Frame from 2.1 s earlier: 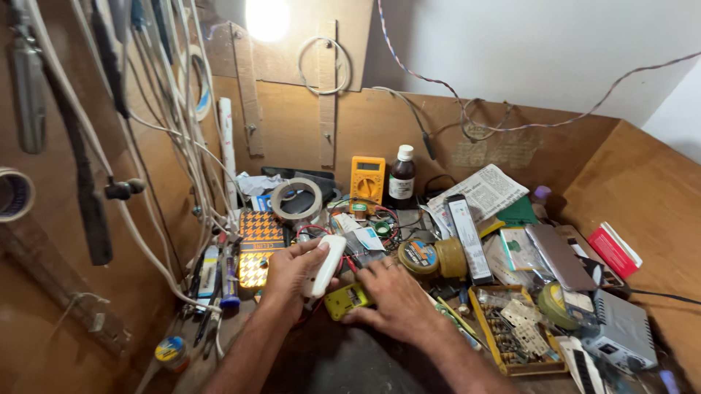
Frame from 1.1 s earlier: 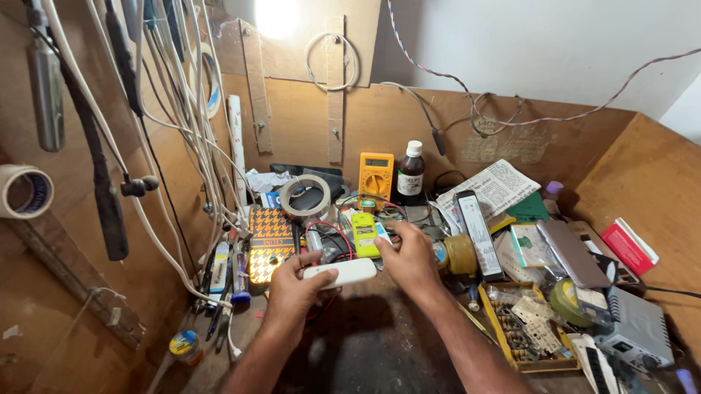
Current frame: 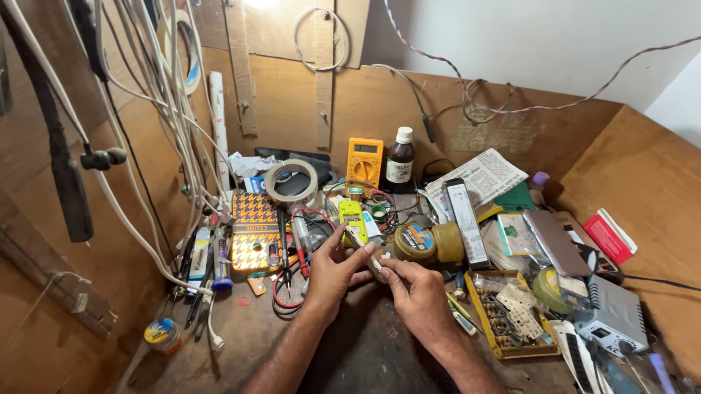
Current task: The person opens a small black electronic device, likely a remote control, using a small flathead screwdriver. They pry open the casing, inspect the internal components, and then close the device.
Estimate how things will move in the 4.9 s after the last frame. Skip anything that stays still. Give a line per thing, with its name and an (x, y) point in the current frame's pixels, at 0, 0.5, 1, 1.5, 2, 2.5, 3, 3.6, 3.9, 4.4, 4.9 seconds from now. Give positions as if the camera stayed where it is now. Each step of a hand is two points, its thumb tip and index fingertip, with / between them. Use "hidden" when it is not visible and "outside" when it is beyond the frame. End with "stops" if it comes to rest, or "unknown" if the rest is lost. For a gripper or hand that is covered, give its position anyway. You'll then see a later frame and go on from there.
white phone casing: (366, 253) (367, 257) (364, 252) (369, 255) (364, 257) (357, 254) (354, 272) (356, 276) (349, 287) (356, 280) (371, 275)
left hand: (368, 247)/(352, 223) (366, 245)/(353, 221) (365, 244)/(347, 222) (368, 246)/(358, 223) (366, 246)/(350, 223) (369, 252)/(349, 224) (258, 238)/(262, 237) (215, 268)/(213, 258) (224, 265)/(221, 254) (220, 277)/(215, 252) (259, 269)/(256, 251)
right hand: (384, 271)/(384, 259) (388, 276)/(384, 263) (453, 291)/(454, 290) (489, 275)/(495, 273) (399, 277)/(405, 263) (376, 279)/(379, 263) (375, 280)/(378, 270) (377, 289)/(381, 280) (364, 303)/(372, 290) (371, 293)/(375, 286) (380, 281)/(387, 279)

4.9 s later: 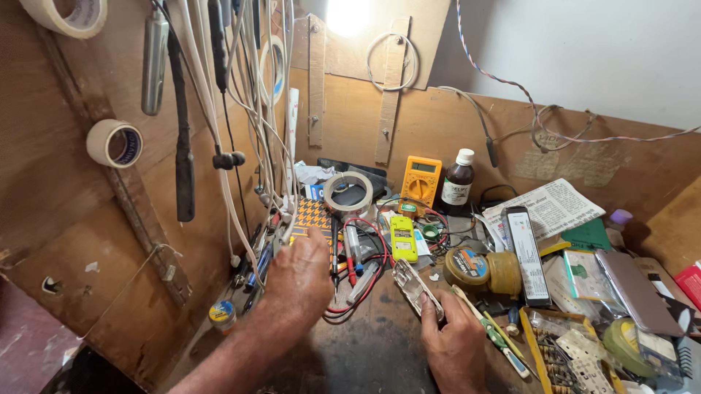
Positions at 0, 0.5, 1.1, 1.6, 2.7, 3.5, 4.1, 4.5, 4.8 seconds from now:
white phone casing: (417, 290) (419, 291) (425, 286) (427, 288) (657, 280) (666, 284) stops
flat metal pry tool with yellow and blue label: hidden (373, 285) (398, 289) (411, 288) (409, 289) (432, 266) stops
roll of clear tape: (347, 194) (347, 194) (347, 194) (347, 194) (347, 194) (353, 189) (321, 178) (309, 189) (309, 189)
left hand: (311, 268)/(311, 251) (368, 284)/(367, 255) (396, 291)/(394, 270) (411, 284)/(399, 267) (409, 284)/(405, 272) (374, 207)/(352, 171) (342, 197)/(320, 152) (367, 195)/(364, 179) (360, 197)/(361, 185)
right hand: (425, 298)/(432, 298) (429, 300)/(436, 296) (436, 292)/(439, 287) (432, 295)/(434, 289) (647, 288)/(664, 287) (431, 268)/(419, 272) stops

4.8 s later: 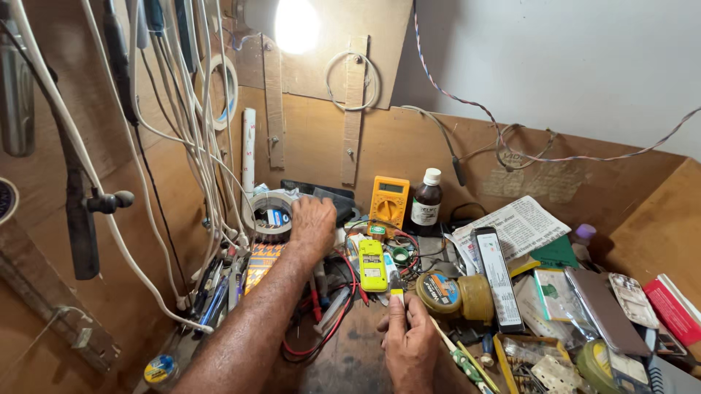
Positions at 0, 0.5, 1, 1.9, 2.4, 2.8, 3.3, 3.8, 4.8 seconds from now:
flat metal pry tool with yellow and blue label: (396, 293) (397, 293) (404, 305) (395, 304) (394, 305) (390, 301) (391, 291) (404, 303) (408, 318)
small black phone: (337, 207) (353, 202) (367, 268) (365, 264) (365, 265) (364, 265) (367, 263) (373, 271) (377, 283)
left hand: (324, 222)/(324, 209) (357, 218)/(335, 197) (380, 259)/(379, 256) (367, 267)/(355, 232) (369, 270)/(358, 232) (368, 270)/(358, 234) (369, 269)/(357, 234) (354, 255)/(369, 249) (358, 260)/(359, 241)
right hand: (393, 297)/(387, 302) (395, 297)/(390, 301) (397, 298)/(400, 293) (390, 300)/(395, 287) (389, 300)/(393, 285) (387, 295)/(390, 283) (389, 291)/(392, 279) (407, 296)/(408, 295) (414, 292)/(401, 288)

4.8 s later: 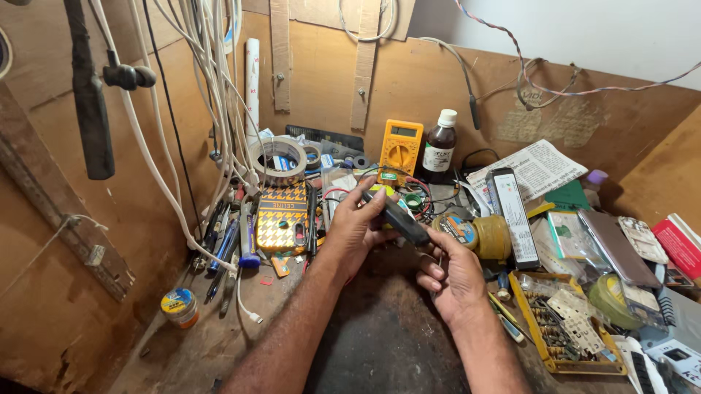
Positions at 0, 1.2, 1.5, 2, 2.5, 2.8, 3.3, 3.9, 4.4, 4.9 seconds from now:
flat metal pry tool with yellow and blue label: (429, 255) (431, 224) (433, 222) (421, 217) (419, 212) (417, 216) (415, 217) (414, 219) (421, 216) (395, 233)
small black phone: (399, 219) (401, 221) (406, 249) (378, 206) (385, 211) (384, 214) (384, 215) (384, 216) (377, 205) (367, 225)
left hand: (379, 195)/(377, 179) (407, 232)/(399, 206) (409, 274)/(401, 231) (398, 228)/(387, 189) (394, 239)/(385, 196) (390, 242)/(382, 193) (390, 240)/(383, 193) (390, 243)/(383, 196) (398, 219)/(384, 184) (357, 184)/(372, 181)
right hand: (436, 229)/(421, 227) (431, 219)/(422, 221) (433, 220)/(426, 226) (420, 215)/(418, 215) (416, 211)/(418, 202) (415, 214)/(417, 205) (414, 214)/(416, 207) (414, 217)/(415, 209) (418, 215)/(419, 208) (391, 232)/(394, 218)

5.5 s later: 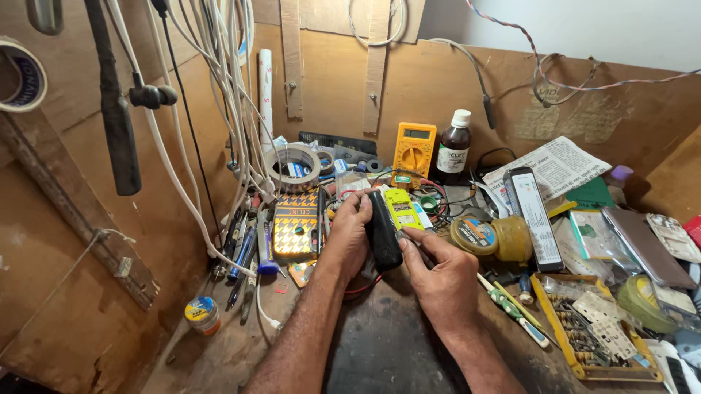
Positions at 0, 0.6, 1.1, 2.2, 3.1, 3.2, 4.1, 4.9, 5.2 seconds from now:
flat metal pry tool with yellow and blue label: (407, 242) (408, 240) (407, 242) (406, 247) (420, 231) (421, 244) (422, 244) (438, 242) (438, 242)
black phone back cover: hidden hidden hidden hidden hidden hidden (398, 222) (421, 215) (421, 216)
left hand: (366, 194)/(379, 189) (365, 193)/(378, 188) (364, 193)/(377, 189) (372, 195)/(384, 191) (373, 195)/(376, 189) (377, 193)/(375, 187) (373, 190)/(394, 185) (358, 189)/(383, 183) (364, 190)/(382, 187)
right hand: (402, 244)/(405, 229) (404, 239)/(407, 226) (401, 243)/(404, 228) (402, 240)/(397, 233) (409, 230)/(417, 218) (390, 244)/(418, 220) (394, 247)/(412, 243) (410, 237)/(436, 237) (408, 238)/(433, 233)

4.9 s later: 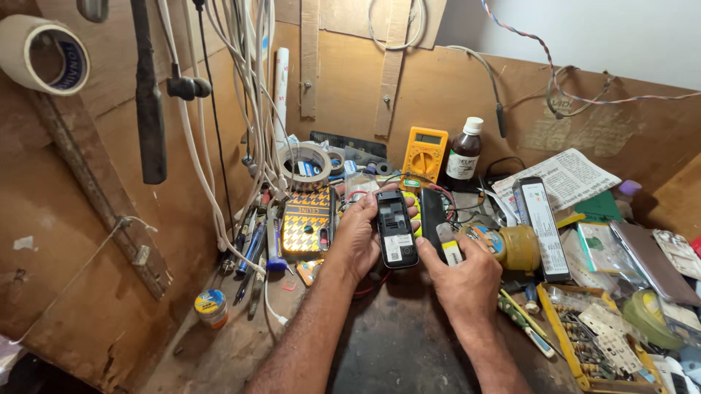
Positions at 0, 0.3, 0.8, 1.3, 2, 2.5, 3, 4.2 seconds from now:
flat metal pry tool with yellow and blue label: (449, 246) (449, 246) (432, 249) (449, 247) (495, 241) hidden hidden hidden
small black phone: (395, 229) (394, 231) (389, 223) (381, 206) (434, 232) (437, 231) (436, 216) (413, 219)
black phone back cover: (433, 219) (432, 220) (409, 223) (426, 221) (442, 249) stops
left hand: (370, 191)/(395, 186) (376, 191)/(393, 190) (365, 187)/(383, 182) (364, 182)/(363, 168) (417, 223)/(429, 219) (426, 229)/(435, 233) (426, 230)/(424, 221) (404, 205)/(400, 186)
right hand: (421, 240)/(447, 242) (420, 241)/(444, 237) (403, 250)/(431, 235) (414, 240)/(447, 237) (471, 222)/(470, 224) (457, 219)/(457, 219) (443, 228)/(445, 229) (428, 237)/(429, 238)

